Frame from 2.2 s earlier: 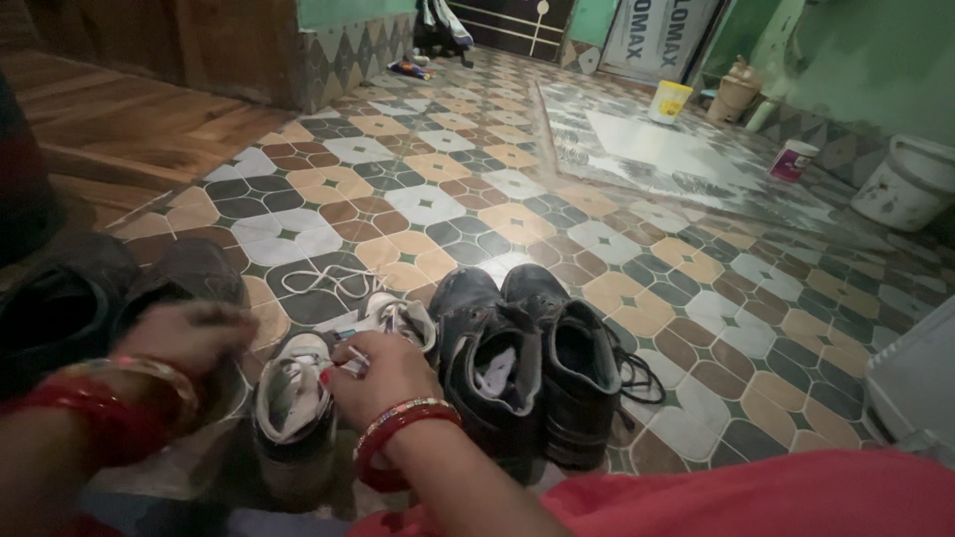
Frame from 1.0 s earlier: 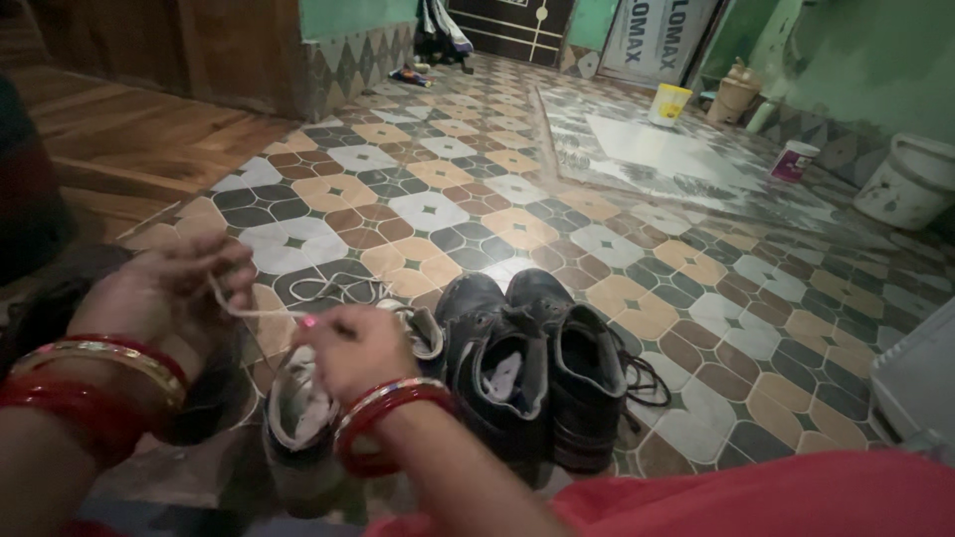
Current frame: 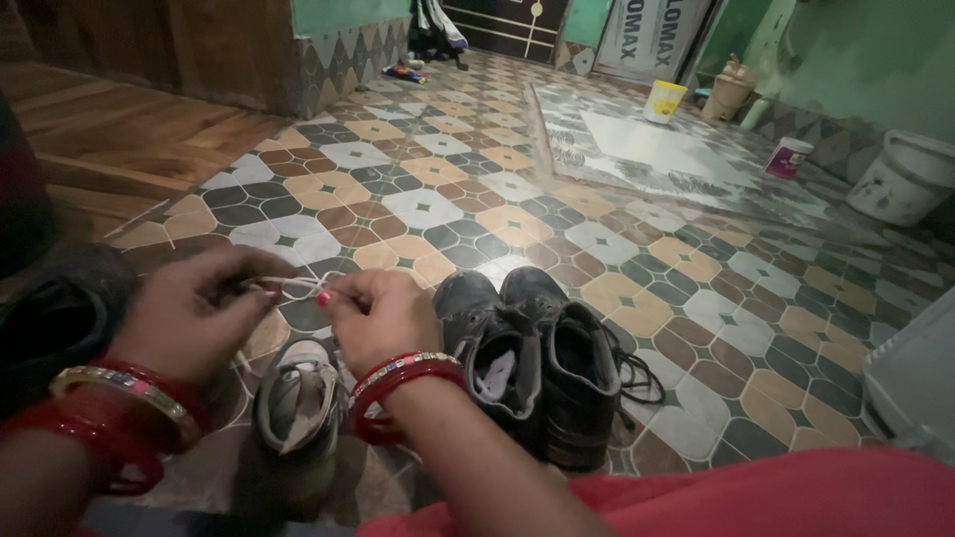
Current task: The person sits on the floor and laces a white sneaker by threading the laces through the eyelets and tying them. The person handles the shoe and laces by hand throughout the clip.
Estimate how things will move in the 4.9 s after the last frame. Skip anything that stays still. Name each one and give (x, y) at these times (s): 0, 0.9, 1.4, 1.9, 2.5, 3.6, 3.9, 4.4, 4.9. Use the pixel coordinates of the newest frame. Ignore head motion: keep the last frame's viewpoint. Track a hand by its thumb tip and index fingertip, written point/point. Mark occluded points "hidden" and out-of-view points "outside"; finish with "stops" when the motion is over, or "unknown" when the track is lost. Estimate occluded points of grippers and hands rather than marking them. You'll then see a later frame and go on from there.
white sneaker with blue and yellow trim: (300, 415) (296, 375) (307, 390) (312, 406) (308, 355) (285, 370) (279, 368) (277, 349) (297, 367)
white shoelace: (295, 282) (240, 348) (297, 343) (314, 346) (317, 290) (292, 278) (281, 280) (280, 274) (300, 288)
left hand: (282, 288)/(292, 270) (247, 322)/(266, 302) (290, 329)/(300, 318) (304, 335)/(316, 325) (295, 294)/(303, 292) (294, 288)/(279, 268) (275, 285)/(261, 271) (280, 270)/(262, 264) (297, 292)/(279, 284)
right hand: (326, 299)/(330, 294) (328, 379)/(337, 374) (337, 385)/(348, 380) (350, 381)/(360, 371) (333, 300)/(346, 294) (309, 279)/(329, 280) (292, 280)/(316, 271) (308, 271)/(319, 259) (324, 305)/(338, 281)

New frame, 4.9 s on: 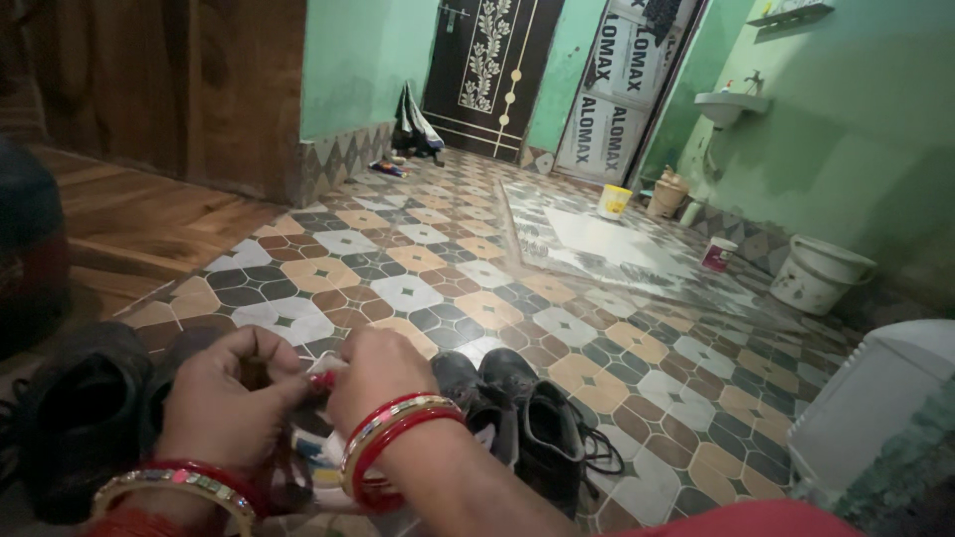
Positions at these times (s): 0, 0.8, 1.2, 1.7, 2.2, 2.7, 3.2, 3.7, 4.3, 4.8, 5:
white sneaker with blue and yellow trim: (316, 445) (316, 431) (320, 419) (317, 398) (322, 403) (317, 400) (332, 389) (315, 372) (315, 354) (321, 357) (314, 391)
white shoelace: (313, 373) (304, 350) (279, 333) hidden hidden hidden hidden hidden (263, 294) (274, 315) (277, 322)
left hand: (310, 377)/(296, 370) (299, 364)/(287, 353) (300, 353)/(292, 320) (242, 323)/(257, 309) (287, 339)/(295, 340) (293, 335)/(292, 330) (295, 367)/(299, 323) (277, 361)/(279, 310) (263, 339)/(268, 305) (267, 356)/(254, 315) (279, 363)/(269, 331)
right hand: (335, 388)/(347, 367) (330, 350)/(326, 338) (341, 351)/(332, 328) (350, 317)/(357, 288) (358, 315)/(385, 284) (333, 350)/(340, 325) (358, 337)/(351, 314) (328, 330)/(307, 369) (312, 369)/(307, 362) (337, 366)/(337, 362) (346, 370)/(396, 343)

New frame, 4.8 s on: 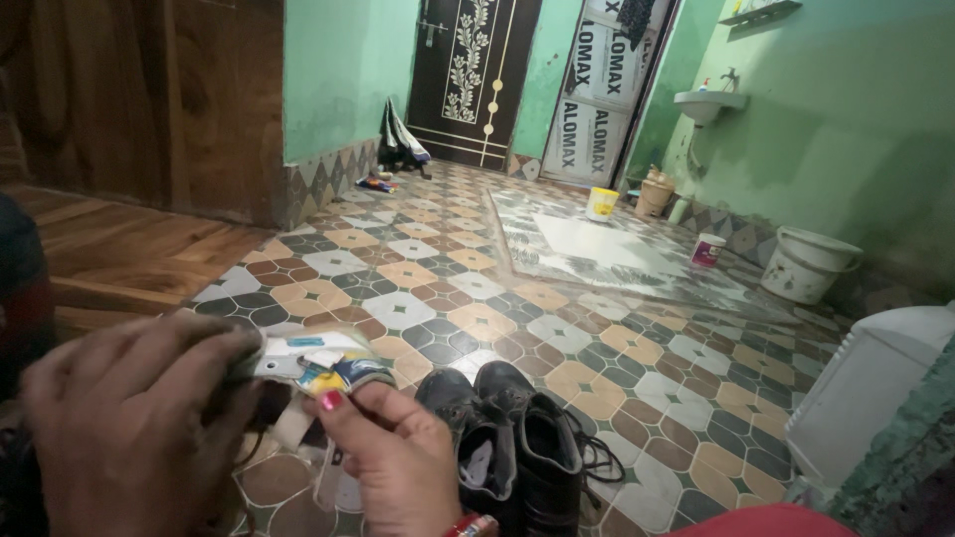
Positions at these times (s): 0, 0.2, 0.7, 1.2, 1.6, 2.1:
white sneaker with blue and yellow trim: (310, 388) (305, 422) (304, 440) (307, 447) (321, 444) (326, 439)
white shoelace: (260, 348) (265, 355) (275, 371) (290, 359) (326, 361) (329, 365)
left hand: (256, 391)/(240, 350) (268, 397)/(256, 365) (286, 396)/(270, 368) (258, 333)/(261, 310) (296, 377)/(300, 371) (303, 387)/(297, 387)
right hand: (327, 396)/(327, 391) (336, 399)/(385, 369) (315, 377)/(309, 357) (330, 380)/(326, 372) (353, 374)/(350, 360) (354, 369)/(358, 360)

